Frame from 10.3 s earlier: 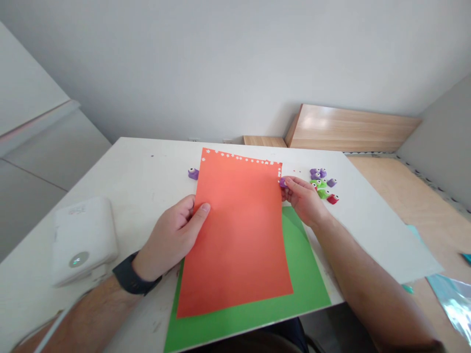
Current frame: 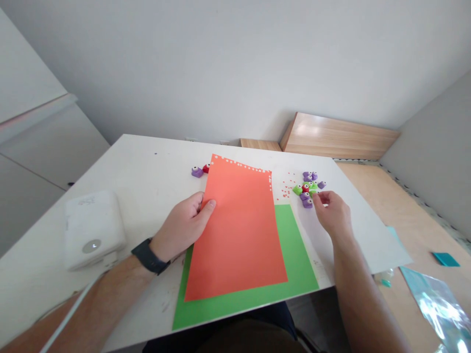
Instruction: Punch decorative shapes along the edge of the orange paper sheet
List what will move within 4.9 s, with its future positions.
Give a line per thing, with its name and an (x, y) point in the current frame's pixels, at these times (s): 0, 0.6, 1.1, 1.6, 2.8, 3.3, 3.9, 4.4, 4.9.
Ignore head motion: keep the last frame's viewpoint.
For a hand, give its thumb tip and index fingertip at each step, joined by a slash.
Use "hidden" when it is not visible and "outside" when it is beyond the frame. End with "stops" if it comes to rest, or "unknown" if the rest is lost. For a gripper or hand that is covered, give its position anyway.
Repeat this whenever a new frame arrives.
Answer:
orange paper sheet: (238, 227) (242, 245) (240, 251) (241, 236) (239, 221) stops
red craft punch: (206, 168) (206, 168) (209, 167) (275, 156) (280, 183) stops
right hand: (313, 194)/(316, 198) (225, 165)/(226, 160) (213, 168)/(211, 164) (271, 160)/(274, 150) (281, 177)/(278, 183) (281, 181)/(277, 183) stops

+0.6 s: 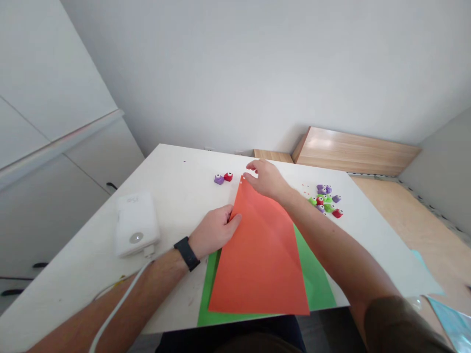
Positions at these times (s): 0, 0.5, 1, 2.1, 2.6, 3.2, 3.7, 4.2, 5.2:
orange paper sheet: (261, 250) (259, 256) (261, 242) (258, 227) stops
red craft punch: (228, 176) (230, 175) (294, 168) (298, 193) stops
left hand: (243, 215)/(238, 224) (241, 216)/(237, 224) (240, 211)/(233, 222) (241, 205)/(232, 214) stops
right hand: (246, 174)/(247, 169) (234, 176)/(231, 172) (290, 171)/(292, 162) (298, 188)/(295, 193) stops

